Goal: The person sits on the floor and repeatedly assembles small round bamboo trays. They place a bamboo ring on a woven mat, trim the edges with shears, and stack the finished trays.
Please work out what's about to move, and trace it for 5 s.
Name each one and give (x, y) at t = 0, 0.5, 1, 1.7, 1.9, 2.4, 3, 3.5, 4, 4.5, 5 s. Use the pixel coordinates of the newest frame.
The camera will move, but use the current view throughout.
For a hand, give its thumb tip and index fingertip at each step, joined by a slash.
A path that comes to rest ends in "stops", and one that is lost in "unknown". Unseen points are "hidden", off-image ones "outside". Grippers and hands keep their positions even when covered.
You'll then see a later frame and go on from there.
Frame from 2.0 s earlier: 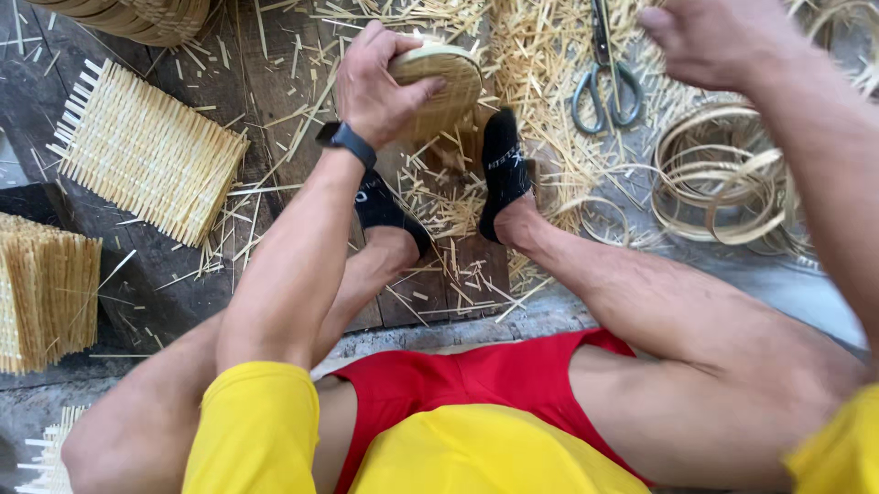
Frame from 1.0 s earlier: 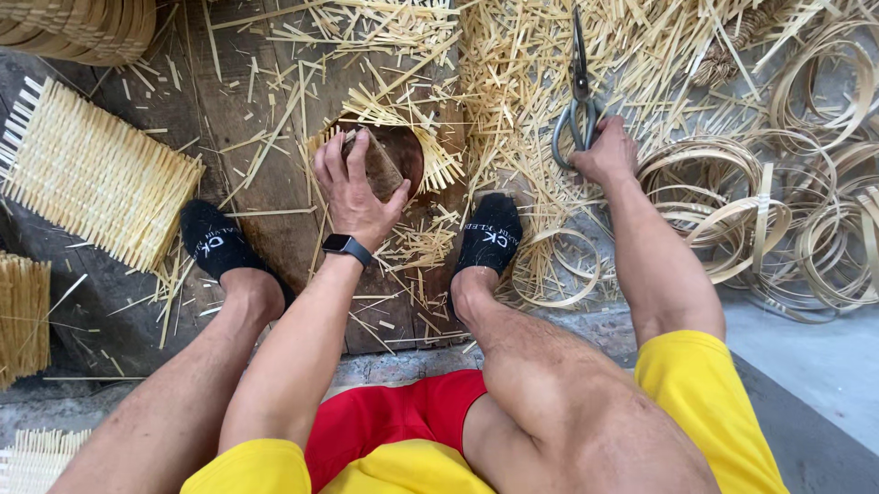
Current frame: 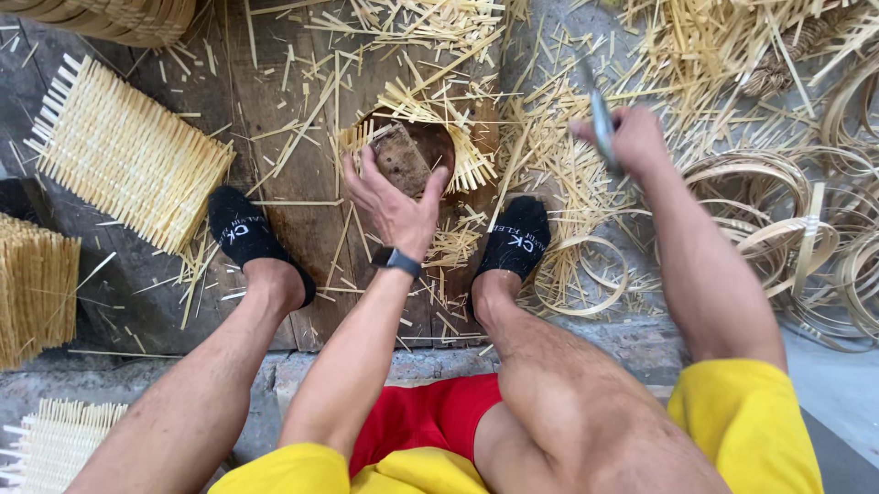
metal shears: (602, 121) (528, 156) (538, 146) (523, 134) (538, 133) (531, 138) (529, 133) (524, 129) (526, 131) (539, 123) (544, 124)
round wooden mold with block handle: (409, 156) (436, 142) (446, 151) (450, 164) (437, 157) (442, 159) (442, 157) (454, 152) (451, 154) (449, 157) (438, 159)
round woven bamboo tray: (419, 140) (442, 142) (449, 145) (445, 148) (436, 148) (440, 154) (437, 150) (447, 147) (445, 149) (443, 154) (437, 158)
left hand: (443, 171)/(362, 140) (462, 168)/(394, 121) (466, 179)/(413, 118) (447, 191)/(439, 116) (467, 167)/(388, 128) (466, 188)/(410, 125) (441, 201)/(441, 119) (454, 191)/(444, 110) (453, 199)/(468, 128) (454, 206)/(481, 160) (456, 206)/(471, 155)
right hand: (574, 129)/(601, 141) (533, 187)/(571, 162) (552, 159)/(579, 151) (542, 133)/(566, 135) (549, 150)/(586, 136) (545, 147)/(571, 137) (539, 141)/(569, 128) (549, 151)/(575, 139) (551, 132)/(573, 135) (553, 140)/(583, 128) (567, 135)/(587, 142)

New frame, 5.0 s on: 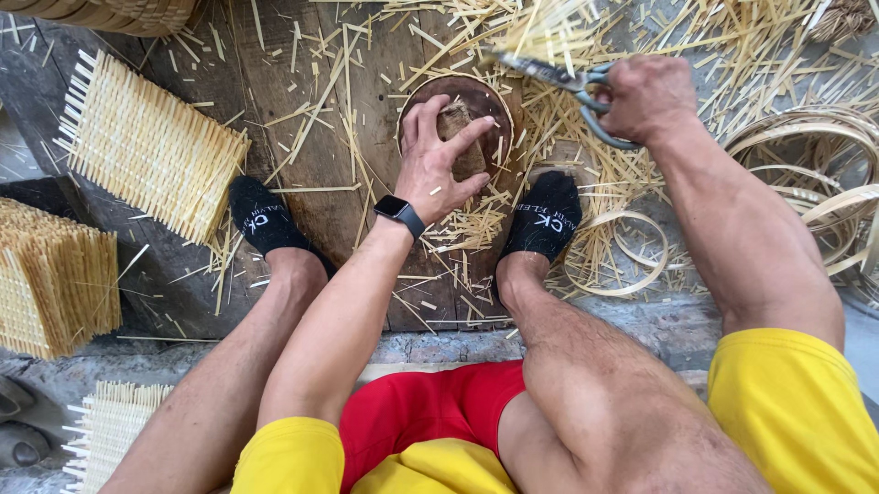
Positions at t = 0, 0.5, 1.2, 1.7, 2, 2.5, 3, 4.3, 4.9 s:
metal shears: (577, 85) (651, 63) stops
round wooden mold with block handle: (459, 132) (469, 138) (475, 151) (471, 141) (472, 138) (469, 127) (485, 142) (516, 173) (501, 157)
round woven bamboo tray: (457, 130) (469, 135) (474, 149) (471, 138) (473, 136) (469, 125) (470, 107) outside outside
left hand: (480, 182)/(494, 125) (442, 89)/(419, 67) (466, 103)/(454, 87) (423, 140)/(416, 134) (424, 138)/(416, 134) (445, 159)/(450, 155) (441, 133)/(440, 106) outside (350, 3)/outside
right hand: (603, 96)/(625, 103) (595, 116)/(614, 92) (518, 119)/(525, 118) (520, 140)/(525, 145) (524, 133)/(526, 138) (498, 161)/(495, 161) (462, 169)/(507, 109) (543, 181)/(529, 145) (528, 165)/(519, 122)

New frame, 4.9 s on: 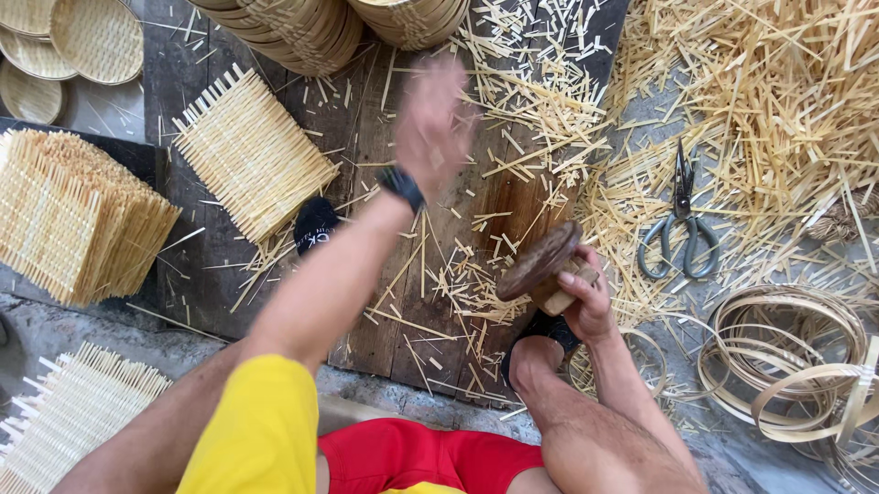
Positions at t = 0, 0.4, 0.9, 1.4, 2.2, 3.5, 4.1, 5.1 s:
round wooden mold with block handle: (544, 265) (504, 211) (506, 209) (506, 209) hidden hidden hidden hidden
woven bamboo mat: (254, 154) (254, 154) (250, 138) (335, 126) (501, 218) stops
thin bamboo ring: hidden hidden hidden hidden hidden (628, 379) (555, 333) (505, 205)
left hand: (464, 119)/(469, 114) (449, 192)/(442, 165) (308, 189)/(288, 169) (359, 163)/(359, 172) (444, 223)/(437, 210) (592, 261)/(610, 266) (485, 183)/(493, 249) (445, 176)/(450, 171)
right hand: (566, 278)/(563, 241) (546, 224)/(539, 225) (554, 243)/(544, 252) (574, 235)/(551, 239) (540, 239)/(553, 231) (619, 301)/(640, 279) (512, 238)/(525, 227) (567, 207)/(571, 203)

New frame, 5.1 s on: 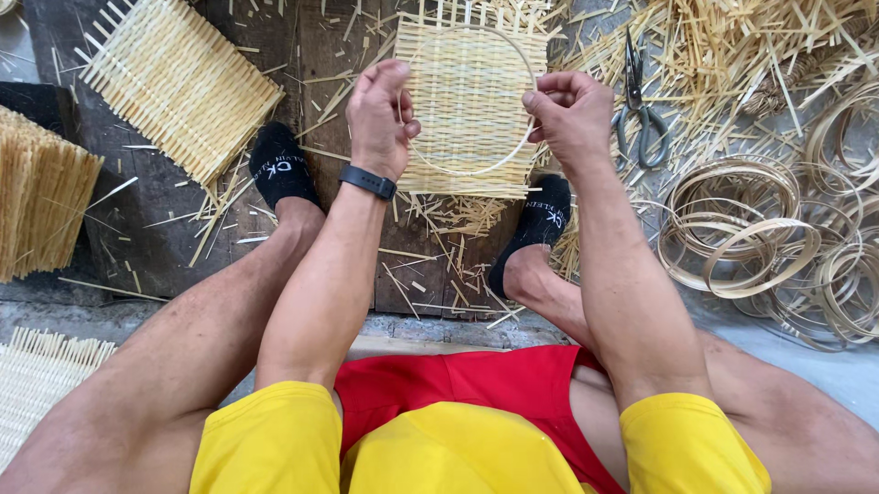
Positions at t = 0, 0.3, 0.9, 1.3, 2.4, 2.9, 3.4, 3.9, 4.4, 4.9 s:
metal shears: (636, 110) (636, 110) (636, 110) (636, 110) (636, 110) (636, 110) (636, 110) (626, 109) (630, 148) (519, 160)
round wooden mold with block handle: hidden hidden hidden hidden hidden hidden (489, 139) (470, 153) (486, 130) (478, 130)
woven bamboo mat: (467, 104) (467, 104) (467, 104) (467, 104) (472, 61) (458, 105) (490, 68) (488, 145) (496, 99) (480, 105)
thin bamboo ring: (467, 100) (466, 121) (463, 116) (468, 114) (483, 97) (476, 114) (509, 76) hidden hidden hidden
left hand: (402, 72)/(406, 69) (412, 110)/(407, 103) (412, 111)/(402, 103) (416, 108)/(410, 102) (477, 44)/(480, 45) (473, 32)/(469, 59) (509, 92)/(501, 57) (443, 170)/(432, 140) (494, 170)/(498, 99) (485, 160)/(456, 100)
right hand: (528, 95)/(532, 91) (521, 113)/(523, 104) (516, 111)/(521, 103) (519, 104)/(523, 96) (448, 162)/(458, 79) (491, 40)/(506, 79) (642, 71)/(664, 88) (604, 155)/(643, 134) (593, 173)/(611, 174) (509, 181)/(521, 199)

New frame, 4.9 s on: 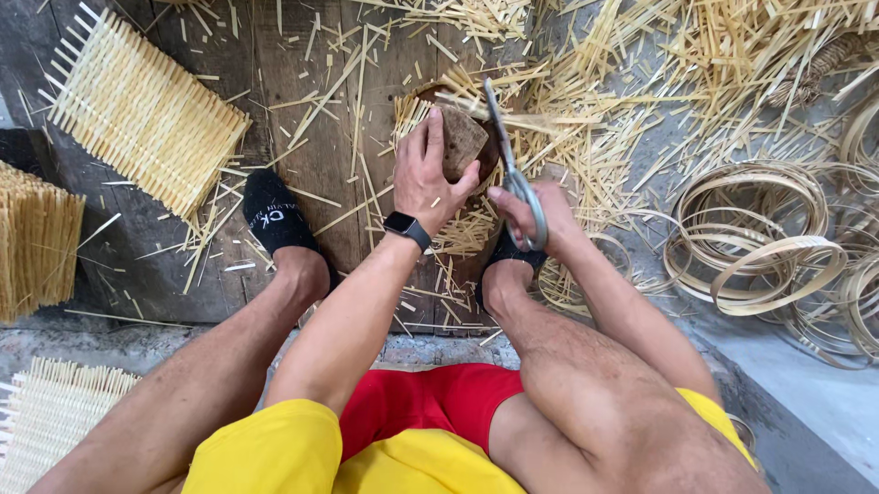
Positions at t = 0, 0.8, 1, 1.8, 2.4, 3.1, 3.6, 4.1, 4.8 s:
metal shears: (510, 167) (554, 145) (553, 136) (547, 127) (565, 134) (550, 144) (566, 149) (548, 141) (645, 111)
round wooden mold with block handle: (460, 140) (471, 138) (477, 148) (483, 155) (466, 152) (470, 160) (466, 160) (468, 164) (460, 170)
woven bamboo mat: (450, 126) (463, 130) (466, 132) (482, 133) (470, 139) (464, 146) (464, 153) (463, 159) (460, 166)
left hand: (472, 170)/(432, 110) (482, 176)/(457, 106) (475, 185)/(475, 113) (487, 188)/(458, 115) (483, 187)/(438, 119) (463, 196)/(471, 126) (471, 200)/(451, 119) (459, 212)/(476, 131) (445, 120)/(429, 110)
right hand: (498, 192)/(513, 210) (563, 167)/(594, 158) (578, 153)/(600, 152) (565, 148)/(594, 140) (581, 148)/(607, 135) (571, 143)/(592, 138) (573, 143)/(594, 144) (562, 161)/(593, 142) (603, 144)/(641, 119)

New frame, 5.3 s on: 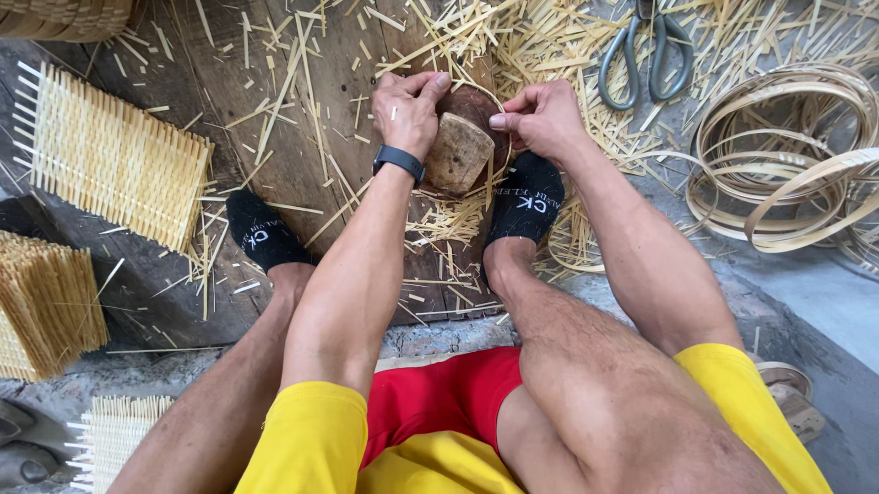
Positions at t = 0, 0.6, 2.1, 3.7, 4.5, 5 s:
round wooden mold with block handle: (459, 144) (455, 135) (517, 126) (491, 143) (410, 82) (410, 82)
woven bamboo mat: (460, 140) (456, 130) (420, 85) outside outside hidden
thin bamboo ring: hidden (455, 132) (414, 86) hidden hidden hidden
woven bamboo mat: (118, 158) (118, 158) (118, 158) (118, 158) (103, 121) (53, 96)
left hand: (446, 75)/(435, 70) (408, 128)/(397, 118) (354, 67)/(369, 64) outside (210, 167)/(147, 137) (122, 120)/(120, 133)
right hand: (495, 121)/(505, 114) (499, 127)/(504, 122) (549, 146)/(514, 110) (529, 155)/(501, 126) (497, 110)/(485, 119) (502, 99)/(487, 110)

